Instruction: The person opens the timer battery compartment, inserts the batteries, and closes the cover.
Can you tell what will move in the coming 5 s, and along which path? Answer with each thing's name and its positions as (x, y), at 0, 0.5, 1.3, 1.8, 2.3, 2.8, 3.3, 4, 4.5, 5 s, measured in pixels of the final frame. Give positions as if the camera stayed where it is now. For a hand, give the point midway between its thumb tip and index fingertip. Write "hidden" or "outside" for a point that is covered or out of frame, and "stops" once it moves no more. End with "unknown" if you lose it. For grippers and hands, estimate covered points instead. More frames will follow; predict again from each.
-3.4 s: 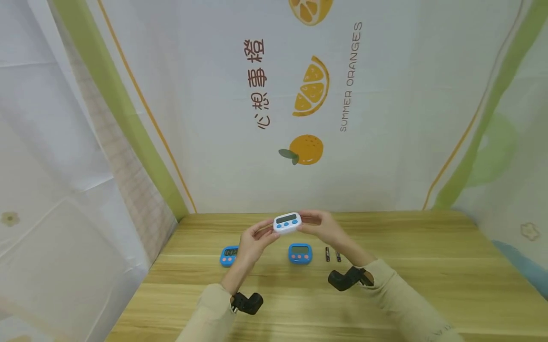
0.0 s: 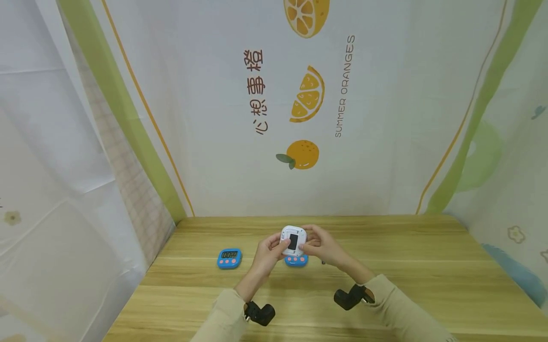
white battery cover: (301, 241) (301, 241) (303, 245) (303, 247) (305, 248) (310, 245) (314, 273) (309, 286) stops
right hand: (295, 238) (294, 236) (294, 240) (296, 241) (299, 245) (304, 241) (308, 268) (303, 282) (305, 284) (313, 272)

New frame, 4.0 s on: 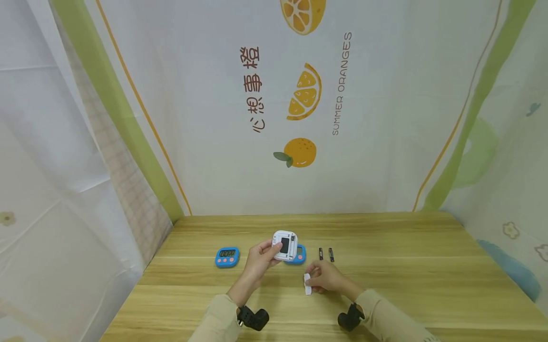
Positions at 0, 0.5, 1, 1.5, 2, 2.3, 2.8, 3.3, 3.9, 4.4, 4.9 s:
black AAA battery: (331, 255) (331, 255) (331, 255) (331, 255) (331, 253) (333, 253) (319, 236) (297, 245) stops
right hand: (301, 280) (303, 282) (311, 270) (328, 251) (326, 255) (328, 256) (314, 238) (293, 248) (290, 249) (290, 241) (292, 244)

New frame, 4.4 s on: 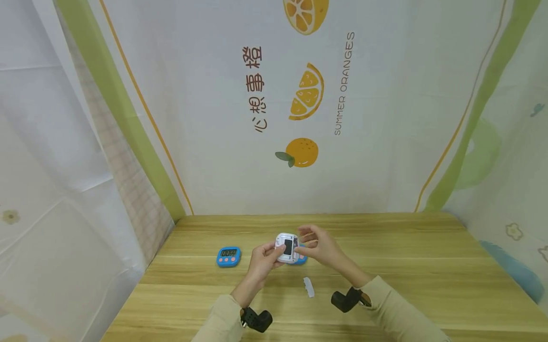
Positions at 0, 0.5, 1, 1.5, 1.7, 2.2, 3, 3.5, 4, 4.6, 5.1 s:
right hand: (291, 241) (293, 244) (293, 244) (294, 247) (294, 247) (303, 264) (304, 288) (306, 289) (304, 290) (306, 286) (307, 276)

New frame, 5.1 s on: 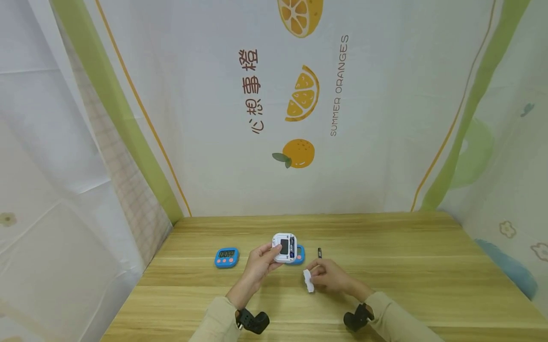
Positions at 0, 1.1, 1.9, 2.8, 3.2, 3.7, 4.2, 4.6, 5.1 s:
white battery cover: (308, 280) (289, 245) (291, 247) (294, 248) (294, 252) (293, 247) hidden hidden hidden
right hand: (304, 275) (287, 242) (288, 243) (290, 246) (289, 251) (289, 254) (289, 252) (286, 251) (279, 253)

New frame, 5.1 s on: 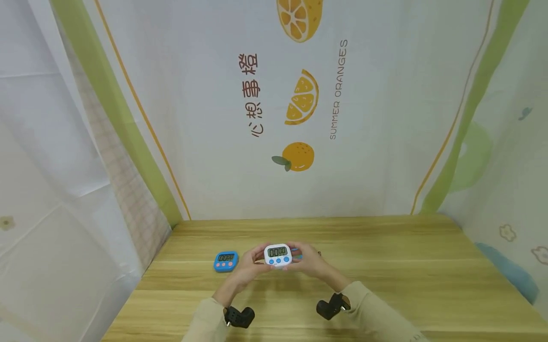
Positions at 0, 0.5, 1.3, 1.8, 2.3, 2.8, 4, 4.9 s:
white digital timer: (277, 255) (261, 247) (256, 258) (256, 256) (256, 256) (251, 258) stops
blue digital timer: (296, 255) (296, 255) (296, 255) (296, 255) (296, 255) (296, 255) (294, 247) (292, 240)
left hand: (268, 255) (250, 251) (246, 261) (244, 262) (246, 257) (267, 242) (281, 253) (278, 241)
right hand: (279, 257) (265, 250) (259, 261) (258, 260) (261, 255) (290, 240) (297, 251) (298, 236)

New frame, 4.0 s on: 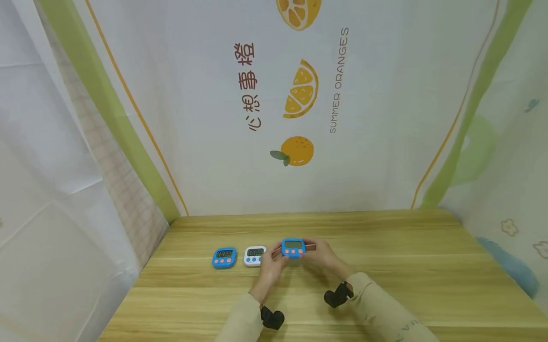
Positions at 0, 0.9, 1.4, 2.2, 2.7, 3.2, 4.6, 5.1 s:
blue digital timer: (293, 248) (291, 239) (291, 239) (290, 235) (288, 241) (288, 244) (291, 245) (293, 246)
blue battery cover: hidden hidden hidden (292, 225) (295, 234) (297, 242) (300, 244) (303, 246)
left hand: (280, 250) (277, 238) (276, 238) (277, 235) (275, 234) (278, 233) (282, 240) (283, 240)
right hand: (297, 248) (297, 233) (297, 236) (295, 240) (294, 236) (290, 234) (292, 239) (294, 240)

